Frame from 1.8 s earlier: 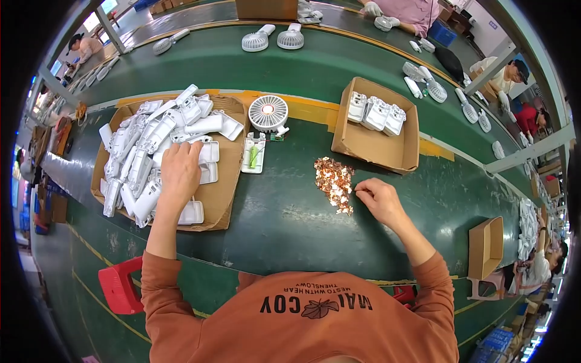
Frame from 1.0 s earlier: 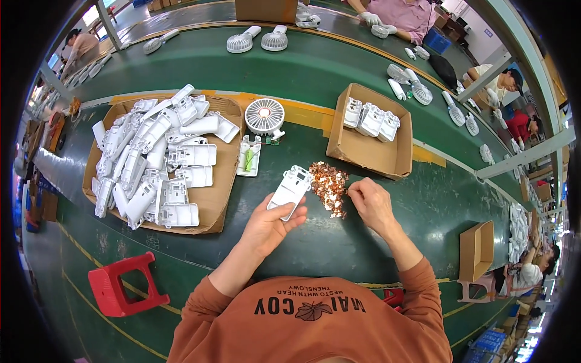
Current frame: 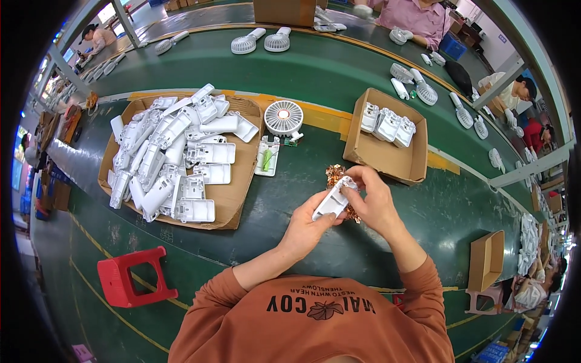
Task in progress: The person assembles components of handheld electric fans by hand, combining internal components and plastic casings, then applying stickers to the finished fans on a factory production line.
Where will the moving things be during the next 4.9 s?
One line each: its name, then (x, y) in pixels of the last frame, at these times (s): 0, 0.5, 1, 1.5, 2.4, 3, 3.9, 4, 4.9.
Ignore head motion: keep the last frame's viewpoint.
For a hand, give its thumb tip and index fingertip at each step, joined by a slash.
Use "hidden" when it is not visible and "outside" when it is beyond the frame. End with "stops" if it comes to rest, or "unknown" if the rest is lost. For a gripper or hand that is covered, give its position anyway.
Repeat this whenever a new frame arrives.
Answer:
white plastic handle casing: (334, 200) (333, 219) (333, 217) (332, 211) (404, 130) hidden hidden hidden (410, 132)
round white fan head: (402, 74) (402, 74) (402, 74) (402, 74) (402, 74) (402, 74) (321, 65) (309, 82) (317, 100)
white fan handle cover: (400, 88) (400, 88) (400, 88) (400, 88) (400, 88) (346, 58) (308, 78) (305, 94) (296, 155)
left hand: (335, 212)/(338, 193) (332, 212)/(333, 216) (332, 214)/(333, 213) (328, 212)/(328, 211) (241, 182)/(236, 167) (214, 207)/(204, 182) (207, 199)/(203, 180) (208, 193)/(205, 181) (181, 148)/(187, 144)
right hand: (348, 188)/(352, 178) (342, 207)/(344, 200) (339, 209)/(341, 200) (337, 208)/(338, 198) (406, 112)/(407, 111) (350, 78)/(349, 76) (319, 95)/(318, 94) (324, 116)/(322, 103) (365, 191)/(365, 184)

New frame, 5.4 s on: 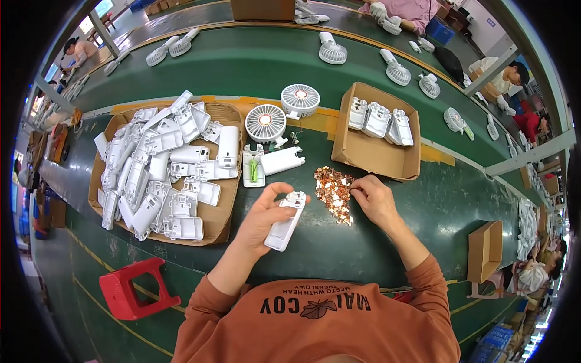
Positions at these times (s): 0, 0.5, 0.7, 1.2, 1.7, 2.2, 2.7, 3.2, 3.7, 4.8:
white plastic handle casing: (285, 221) (304, 210) (315, 210) (326, 210) (322, 208) (325, 206) (326, 216) (321, 219) (327, 200) (409, 129)
white plastic handle casing: (203, 191) (203, 191) (203, 191) (203, 191) (203, 191) (203, 191) (203, 191) (203, 191) (203, 191) (200, 174)
left hand: (291, 210)/(291, 192) (306, 204)/(316, 197) (320, 210)/(326, 200) (333, 220)/(338, 198) (330, 220)/(334, 194) (330, 222)/(337, 194) (323, 212)/(326, 219) (322, 217)/(324, 221) (316, 213)/(314, 197) (200, 193)/(199, 187)
right hand: (356, 190)/(357, 187) (354, 189)/(355, 189) (352, 189)/(354, 189) (332, 200)/(334, 201) (329, 197)/(332, 199) (330, 197)/(335, 200) (332, 209)/(331, 200) (331, 211)/(328, 201) (338, 188)/(337, 176) (350, 213)/(349, 205)

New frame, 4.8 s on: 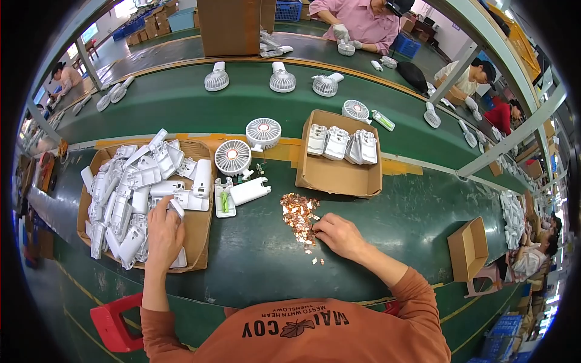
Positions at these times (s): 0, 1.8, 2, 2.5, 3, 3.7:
white plastic handle casing: (175, 208) (282, 248) (283, 246) (297, 237) (295, 239) (294, 243)
left hand: (177, 225)/(176, 220) (286, 248)/(293, 240) (289, 246)/(296, 239) (306, 243)/(308, 228) (304, 245)/(306, 230) (293, 238)/(297, 242)
right hand: (318, 234)/(317, 226) (338, 229)/(339, 226) (337, 225)/(339, 223) (312, 229)/(314, 227) (301, 228)/(303, 227) (300, 231)/(301, 225)

